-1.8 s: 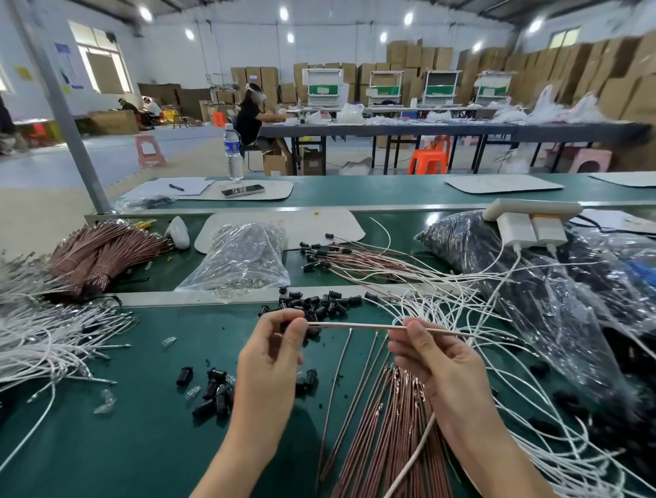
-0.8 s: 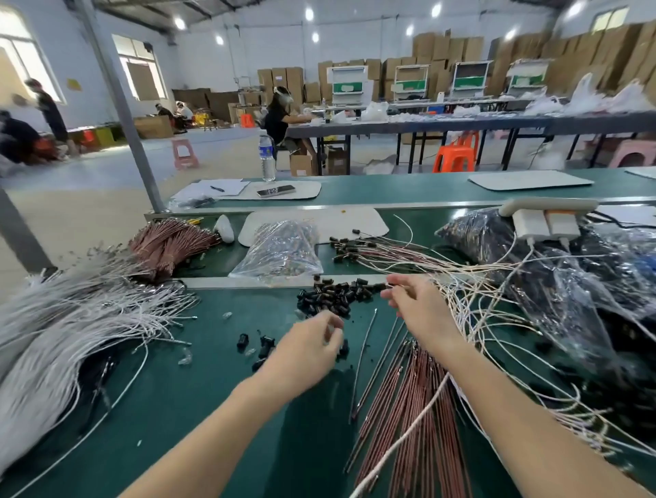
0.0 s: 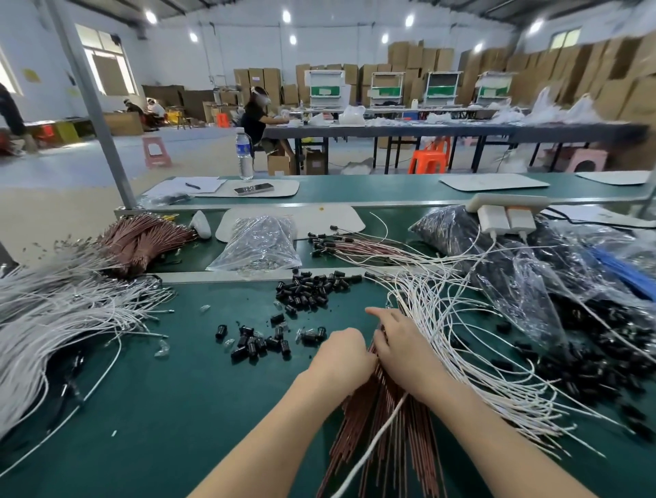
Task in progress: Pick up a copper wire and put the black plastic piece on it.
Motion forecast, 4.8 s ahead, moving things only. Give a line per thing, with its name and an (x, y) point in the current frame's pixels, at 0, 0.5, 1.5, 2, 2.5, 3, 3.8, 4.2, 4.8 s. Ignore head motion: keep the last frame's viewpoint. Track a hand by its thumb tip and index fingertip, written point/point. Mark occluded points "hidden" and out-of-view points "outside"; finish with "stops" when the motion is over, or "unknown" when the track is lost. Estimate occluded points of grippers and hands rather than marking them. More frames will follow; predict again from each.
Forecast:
copper wire: (297, 320) (270, 305) (284, 312) (297, 312) (301, 314) (297, 315) (330, 304) (369, 296) (480, 295)
black plastic piece: (319, 335) (313, 336) (358, 302) (362, 298) (361, 299) (357, 301) (364, 294) (357, 298) (456, 286)
left hand: (363, 351)/(357, 363) (274, 302)/(269, 294) (310, 303)/(310, 307) (315, 307)/(316, 311) (316, 303)/(324, 313) (318, 305)/(322, 311) (310, 302)/(314, 306) (321, 308)/(326, 309) (402, 301)/(388, 315)
right hand: (378, 328)/(367, 305) (317, 331)/(316, 312) (350, 308)/(360, 296) (357, 305)/(360, 297) (359, 308)/(364, 293) (353, 314)/(349, 293) (357, 300)/(353, 286) (353, 303)/(347, 287) (451, 284)/(454, 272)

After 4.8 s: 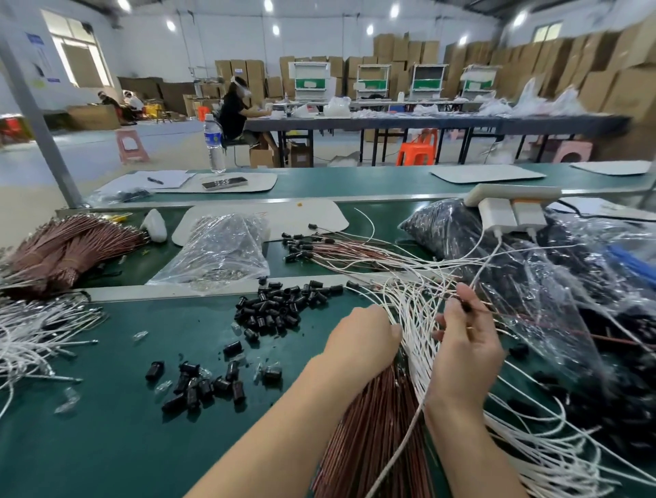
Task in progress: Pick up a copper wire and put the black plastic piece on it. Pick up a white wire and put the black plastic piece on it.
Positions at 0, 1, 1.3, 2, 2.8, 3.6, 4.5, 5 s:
copper wire: (492, 313) (532, 318) (504, 302) (409, 294) (381, 301) (362, 311) (359, 322) (380, 319)
black plastic piece: (462, 304) (450, 307) (429, 309) (384, 307) (361, 315) (339, 328) (311, 345) (307, 346)
white wire: (395, 318) (338, 284) (231, 377) (224, 362) (235, 365) (235, 363) (235, 366) (256, 359)
left hand: (392, 321)/(374, 341) (258, 213)/(270, 229) (195, 328)/(181, 352) (298, 353)/(307, 334) (307, 359)/(312, 355) (300, 357)/(301, 361) (307, 354)/(315, 336) (308, 357)/(312, 344)
right hand: (455, 301)/(459, 285) (439, 305)/(441, 285) (421, 301)/(413, 292) (386, 312)/(389, 288) (364, 320)/(353, 300) (343, 333)/(334, 314) (308, 347)/(307, 332) (338, 328)/(326, 323)

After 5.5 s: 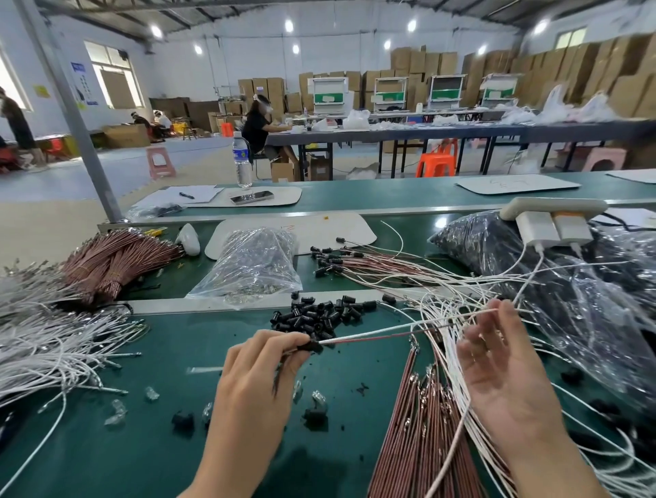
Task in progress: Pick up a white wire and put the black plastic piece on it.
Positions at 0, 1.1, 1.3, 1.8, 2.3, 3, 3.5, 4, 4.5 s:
copper wire: (381, 336) (428, 353) (435, 357) (435, 349) (432, 346) (427, 342) (426, 343) (429, 344) (429, 349)
black plastic piece: (311, 346) (347, 374) (364, 364) (363, 368) (375, 361) stops
white wire: (354, 337) (438, 369) (440, 364) (440, 364) (435, 354) (419, 331) stops
left hand: (304, 359)/(307, 338) (352, 385)/(354, 370) (344, 383)/(341, 362) (349, 378)/(351, 387) (346, 378)/(355, 384) (344, 375)/(347, 397) (347, 375)/(352, 396) (350, 382)/(357, 386) (343, 376)/(348, 389)
right hand: (502, 306)/(484, 307) (354, 361)/(340, 356) (371, 350)/(355, 345) (371, 347)/(349, 352) (358, 370)/(357, 351) (353, 373)/(354, 339) (353, 371)/(352, 348) (354, 372)/(354, 355) (353, 376)/(351, 343)

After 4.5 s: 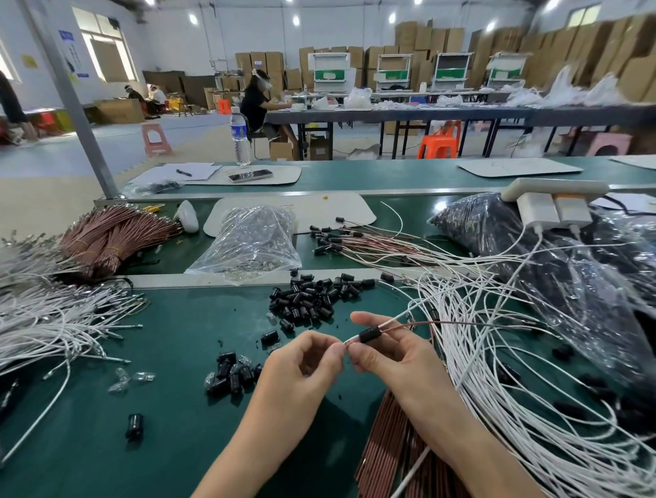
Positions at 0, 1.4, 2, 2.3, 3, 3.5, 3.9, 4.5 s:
copper wire: (425, 322) (441, 316) (447, 319) (444, 317) (435, 314) (430, 311) (431, 315) (434, 314)
black plastic piece: (369, 334) (387, 323) (394, 318) (393, 317) (392, 318) stops
white wire: (415, 307) (425, 303) (432, 302) (431, 302) (425, 304) stops
small clear plastic insert: hidden hidden (347, 315) (355, 325) (363, 329) stops
left hand: (340, 347)/(345, 359) (265, 344)/(294, 321) (354, 319)/(357, 313) (350, 327)/(353, 318) (358, 334)/(361, 331) (359, 332)/(365, 327) (367, 343)/(366, 329) (364, 342)/(363, 331)
right hand: (351, 346)/(349, 316) (366, 327)/(353, 331) (377, 320)/(362, 326) (377, 317)/(362, 322) (376, 323)/(360, 325) (366, 320)/(353, 328) (370, 328)/(356, 329) (368, 329)/(360, 329)

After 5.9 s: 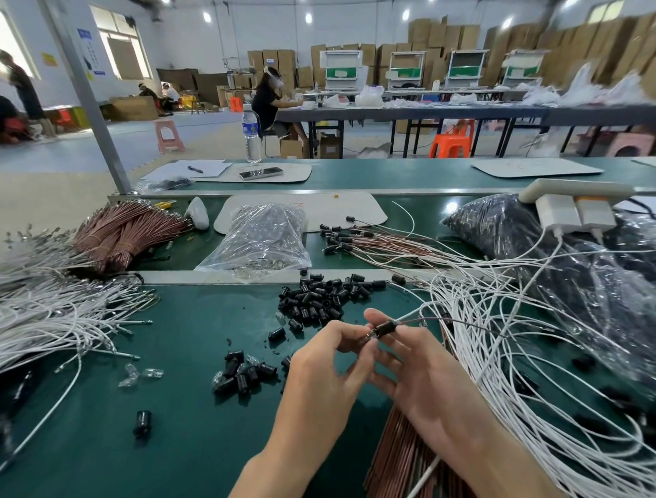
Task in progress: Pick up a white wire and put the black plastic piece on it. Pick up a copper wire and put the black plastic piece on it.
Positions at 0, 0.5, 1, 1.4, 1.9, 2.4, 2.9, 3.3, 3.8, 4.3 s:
copper wire: (441, 318) (435, 331) (435, 338) (430, 339) (431, 340) (340, 307) (291, 169) (392, 227) hidden hidden
black plastic piece: (384, 329) (377, 336) (349, 340) (317, 330) (277, 317) (234, 302) (295, 244) (328, 212) hidden hidden
white wire: (426, 306) (427, 317) (426, 325) (425, 329) (426, 328) (357, 306) (333, 165) (409, 234) hidden hidden
small heap of black plastic pieces: (242, 375) (242, 375) (242, 375) (242, 375) (242, 375) (242, 375) (242, 375) (242, 375) (242, 375) (289, 371)
left hand: (372, 346)/(373, 336) (364, 347)/(375, 329) (369, 339)/(364, 342) (350, 329)/(352, 349) (345, 339)/(355, 348) (226, 298)/(234, 295) (121, 151)/(143, 177) (321, 212)/(299, 203) (172, 363)/(135, 364) (347, 366)/(306, 322)
right hand: (391, 321)/(362, 314) (388, 327)/(354, 318) (377, 335)/(368, 326) (375, 339)/(362, 339) (374, 338)/(361, 340) (433, 315)/(424, 304) (428, 150)/(410, 142) (450, 234)/(446, 230) (416, 312)/(407, 292) (368, 381)/(380, 337)

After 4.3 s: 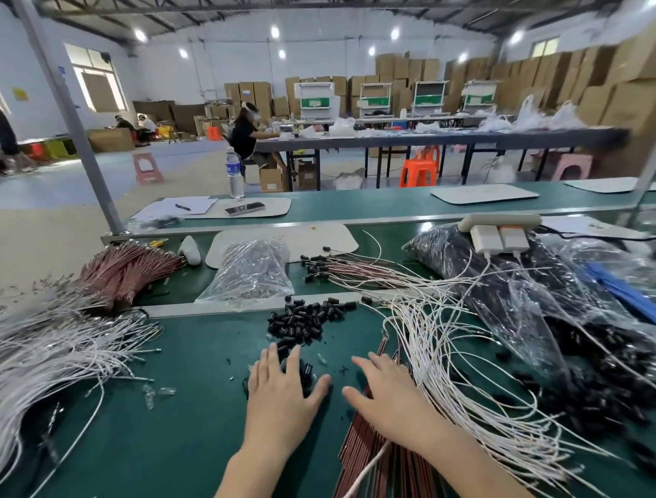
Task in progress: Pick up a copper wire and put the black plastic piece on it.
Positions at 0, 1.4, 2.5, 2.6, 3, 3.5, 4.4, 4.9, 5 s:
small heap of black plastic pieces: (282, 377) (294, 365) stops
copper wire: hidden (363, 383) (231, 344) (238, 341) (243, 340) (245, 340) (273, 336) stops
black plastic piece: hidden hidden hidden hidden (310, 383) (326, 352) (340, 328) (344, 328) (347, 327)
left hand: (327, 372)/(293, 340) (363, 349)/(362, 369) (213, 340)/(224, 341) (218, 337)/(230, 339) (227, 336)/(235, 341) (229, 336)/(238, 341) (268, 338)/(275, 337) (272, 341)/(278, 335) (274, 341)/(280, 335)
right hand: (343, 382)/(353, 348) (402, 344)/(399, 316) (293, 386)/(291, 365) (292, 389)/(290, 371) (290, 397)/(296, 379) (319, 347)/(314, 340) (348, 330)/(344, 319) (350, 326)/(342, 327) (353, 325)/(346, 326)

